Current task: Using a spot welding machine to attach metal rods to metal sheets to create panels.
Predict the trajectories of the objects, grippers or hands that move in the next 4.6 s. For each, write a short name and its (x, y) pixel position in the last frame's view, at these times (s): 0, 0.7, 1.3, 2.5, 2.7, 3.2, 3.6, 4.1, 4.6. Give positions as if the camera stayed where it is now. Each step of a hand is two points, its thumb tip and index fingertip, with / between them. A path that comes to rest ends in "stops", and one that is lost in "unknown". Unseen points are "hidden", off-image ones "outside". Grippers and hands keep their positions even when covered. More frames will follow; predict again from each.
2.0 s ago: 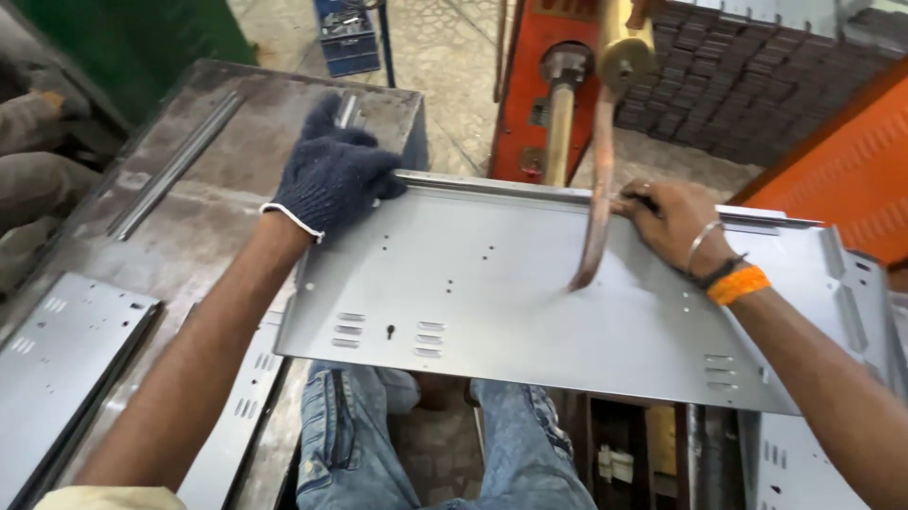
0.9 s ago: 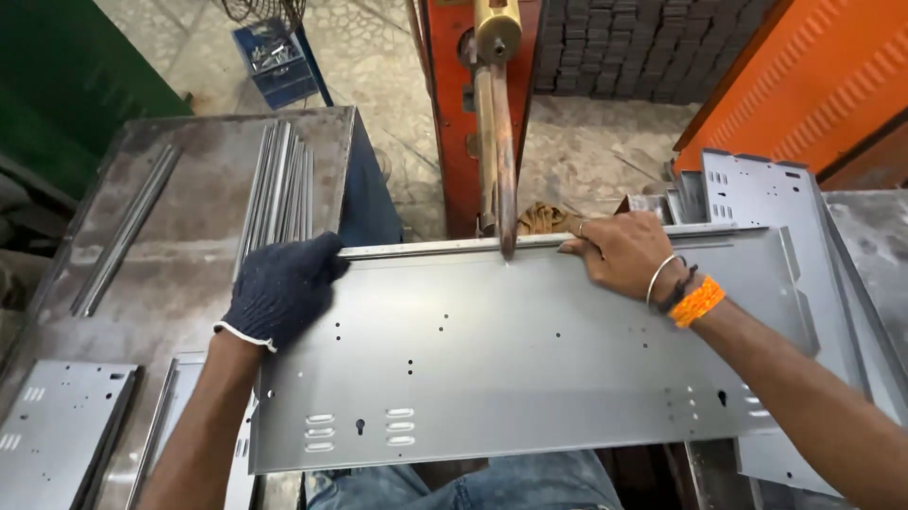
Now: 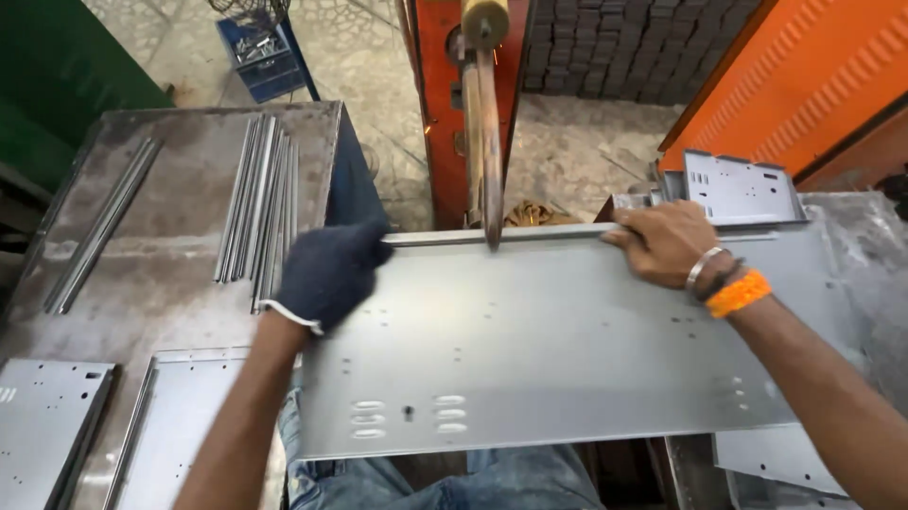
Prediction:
grey perforated metal sheet: (575, 337) (644, 331) (710, 350) (415, 361) (424, 366) (328, 380) (332, 404) (379, 452) (391, 477)
long metal guide bar: (567, 229) (632, 222) (690, 226) (420, 251) (429, 252) (330, 264) (326, 289) (373, 345) (380, 369)
thin metal rod: (553, 238) (617, 231) (677, 240) (476, 251) (481, 255) (397, 262) (384, 287) (423, 342) (438, 363)
left hand: (379, 251)/(375, 244) (440, 240)/(432, 194) (460, 241)/(460, 208) (463, 255)/(458, 252) (463, 261)/(458, 257) (379, 270)/(369, 267) (368, 295)/(356, 292) (410, 349)/(402, 346) (422, 367)/(415, 356)
right hand: (610, 235)/(626, 233) (651, 233)/(687, 226) (711, 228)/(737, 208) (552, 240)/(574, 243) (550, 248)/(579, 253) (550, 253)/(563, 241) (570, 257)/(546, 247) (580, 310)/(579, 302) (597, 343)/(596, 331)

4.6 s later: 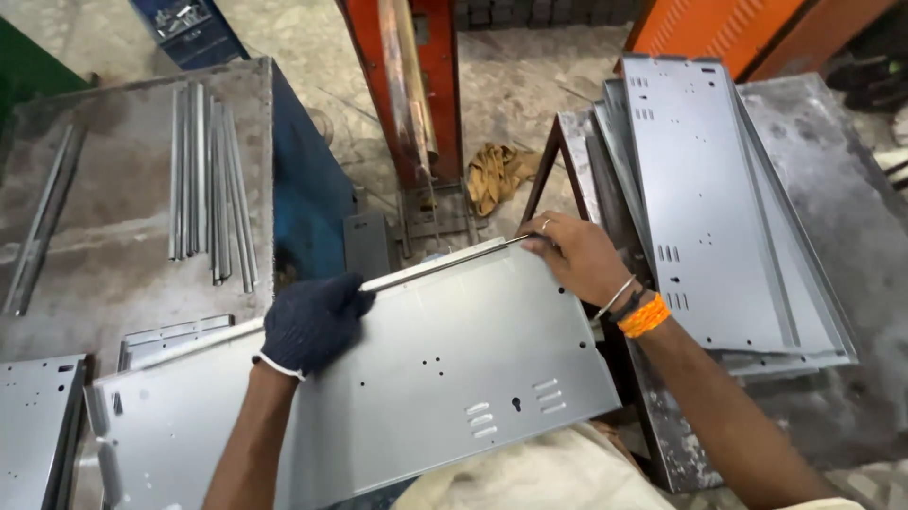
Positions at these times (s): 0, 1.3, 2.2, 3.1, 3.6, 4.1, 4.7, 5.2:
grey perforated metal sheet: (352, 394) (316, 304) (376, 382) (295, 458) outside (118, 363) stops
grey perforated metal sheet: (698, 205) (698, 205) (698, 205) (698, 205) (698, 205) (698, 205) (700, 212) (646, 210)
long metal guide bar: (326, 300) (290, 229) (377, 311) (476, 303) (381, 307) (398, 320) (650, 266) (614, 222)
thin metal rod: (383, 288) (332, 211) (417, 300) hidden hidden hidden hidden hidden
left hand: (369, 294)/(362, 287) (320, 227)/(316, 221) (402, 313)/(395, 307) (354, 357)/(335, 340) (38, 473)/(39, 474) (356, 315)/(377, 311) (571, 303)/(579, 302) (625, 255)/(635, 272)
right hand: (527, 244)/(525, 234) (470, 120)/(468, 121) (532, 276)/(530, 260) (587, 276)/(600, 266) (476, 320)/(487, 313) (482, 350)/(495, 338) (637, 283)/(659, 280) (630, 283)/(633, 281)

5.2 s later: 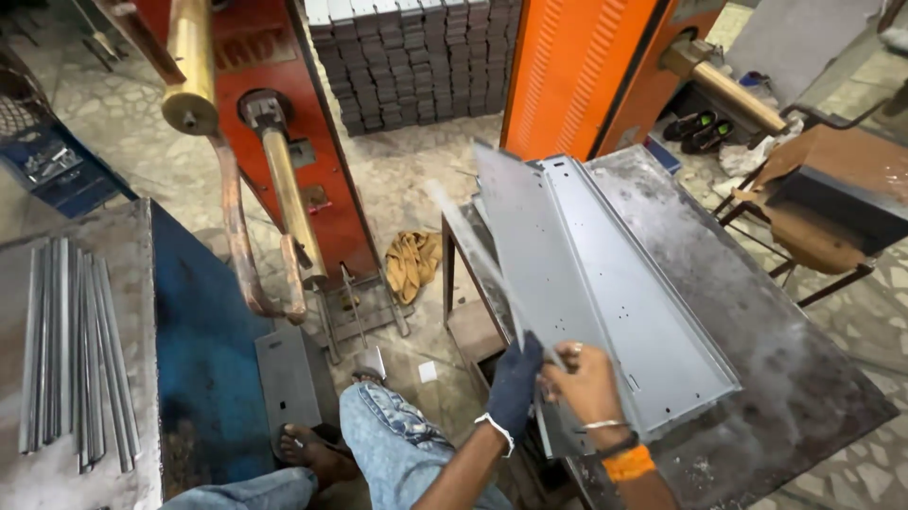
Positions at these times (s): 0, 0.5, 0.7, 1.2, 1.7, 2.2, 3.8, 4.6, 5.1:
grey perforated metal sheet: (546, 290) (514, 325) (414, 330) (325, 351) (304, 333) (356, 314) (334, 341) (317, 340) (322, 339)
long metal guide bar: (518, 312) (624, 288) (544, 255) (456, 282) (370, 273) (331, 233) (302, 236) (263, 250) (253, 255)
left hand: (534, 343)/(550, 355) (448, 400)/(453, 354) (340, 465)/(350, 402) outside/(314, 468) (201, 438)/(237, 401) (204, 465)/(214, 431) unknown
right hand: (546, 371)/(549, 366) (617, 348)/(601, 337) (520, 349)/(516, 322) (504, 332)/(499, 325) (390, 280)/(404, 265) (351, 229)/(364, 226) (321, 217)/(329, 214) (320, 233)/(319, 226) (319, 239)/(314, 223)

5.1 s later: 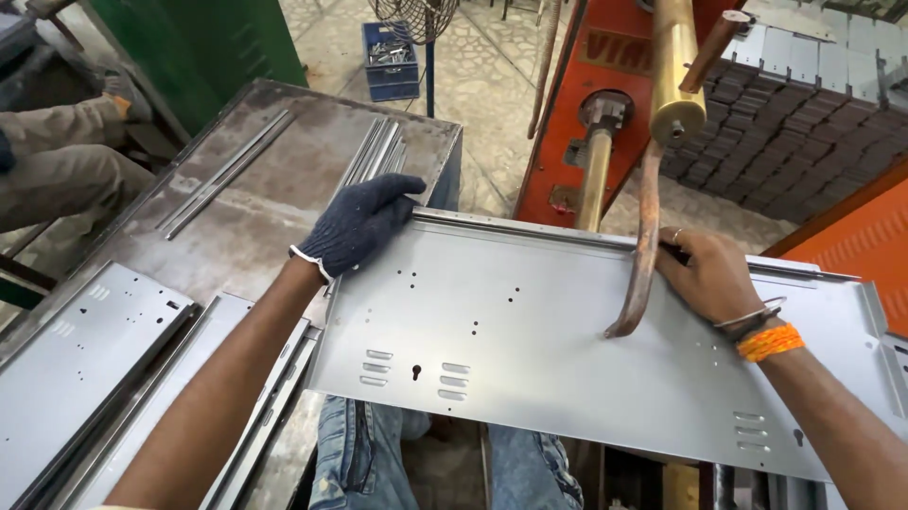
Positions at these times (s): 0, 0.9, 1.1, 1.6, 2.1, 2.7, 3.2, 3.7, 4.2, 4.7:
grey perforated metal sheet: (596, 340) (682, 461) (705, 471) (795, 477) outside outside (693, 475) (639, 472) (590, 452) (615, 443)
long metal guide bar: (610, 238) (649, 310) (652, 316) (716, 332) (819, 355) (787, 355) (564, 297) (512, 293) (480, 274) (469, 286)
thin metal rod: (582, 242) (620, 318) (641, 326) (715, 341) (854, 379) (785, 369) (602, 319) (603, 329) (572, 309) (557, 311)
left hand: (410, 204)/(420, 188) (424, 286)/(442, 266) (428, 295)/(439, 279) (510, 297)/(506, 293) (599, 287)/(598, 227) (581, 306)/(576, 273) (519, 311)/(525, 260) (572, 318)/(556, 311) (537, 300)/(518, 297) (511, 301)/(500, 296)
right hand: (655, 255)/(655, 237) (664, 323)/(675, 319) (662, 330)/(679, 328) (735, 342)/(746, 343) (836, 368)/(860, 356) (778, 362)/(806, 350) (667, 325)/(689, 347) (639, 335)/(658, 342) (650, 329)/(653, 317) (671, 334)/(662, 332)

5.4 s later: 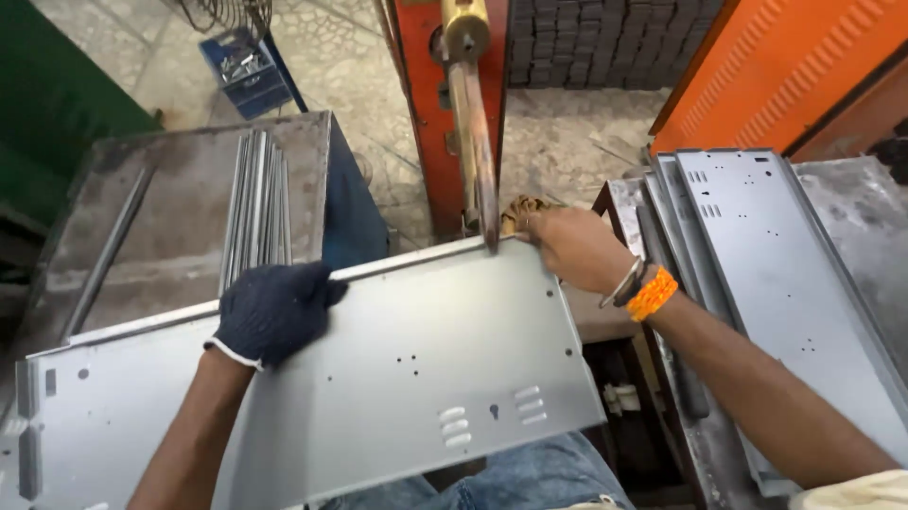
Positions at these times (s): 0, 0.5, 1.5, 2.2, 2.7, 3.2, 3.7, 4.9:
grey perforated metal sheet: (312, 394) (416, 446) (311, 484) (157, 458) stops
grey perforated metal sheet: (787, 305) (787, 305) (787, 305) (787, 305) (776, 296) (742, 255) (733, 300) (483, 240)
long metal guide bar: (298, 288) (406, 360) (545, 338) (437, 399) (735, 349) (748, 270) (863, 288) (560, 193)
thin metal rod: (362, 278) hidden hidden (120, 458) stops
left hand: (340, 293)/(321, 297) (442, 361)/(428, 359) (237, 441)/(236, 444) (378, 385)/(393, 389) (623, 357)/(628, 355) (696, 358)/(695, 357) (676, 344)/(682, 325) (429, 305)/(442, 298)
right hand: (541, 239)/(527, 234) (533, 356)/(517, 314) (635, 382)/(646, 375) (518, 432)/(532, 428) (705, 341)/(736, 337) (745, 316)/(764, 308) (842, 313)/(833, 321) (549, 199)/(562, 186)

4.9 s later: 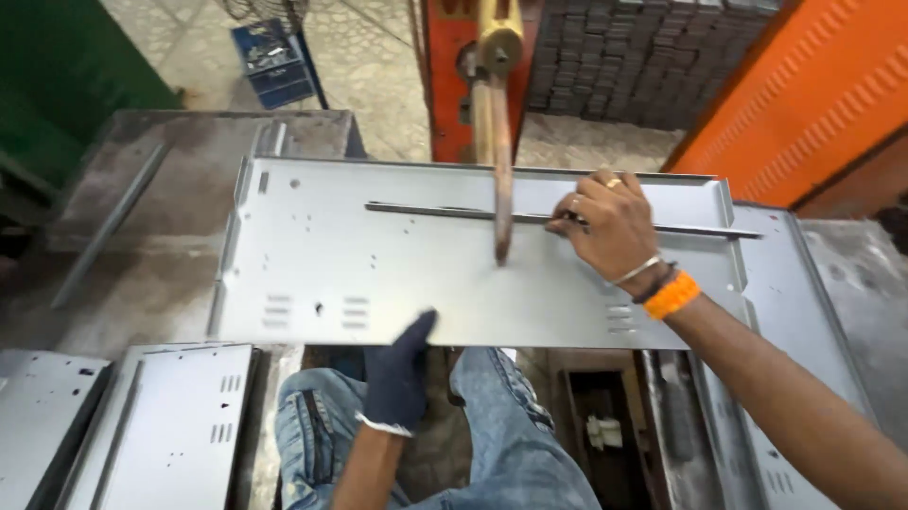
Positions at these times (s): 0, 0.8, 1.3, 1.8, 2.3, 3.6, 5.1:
grey perforated metal sheet: (482, 258) (464, 237) (477, 252) (469, 254) (468, 247) (469, 276) (454, 265)
long metal guide bar: (560, 220) (504, 164) (513, 176) (512, 180) (513, 172) (473, 177) (462, 175)
thin metal rod: hidden hidden hidden (260, 229) (251, 238) (447, 191) (440, 184)
left hand: (422, 315)/(434, 310) (263, 302)/(255, 305) (261, 291)/(236, 276) (263, 305)/(260, 308) (251, 299)/(246, 304) (309, 217)/(299, 202) (269, 210)/(283, 185)
right hand: (550, 224)/(563, 213) (540, 183)/(555, 181) (549, 189)/(562, 186) (551, 194)/(559, 191) (540, 189)/(548, 185) (491, 174)/(496, 171) (487, 186)/(498, 174)

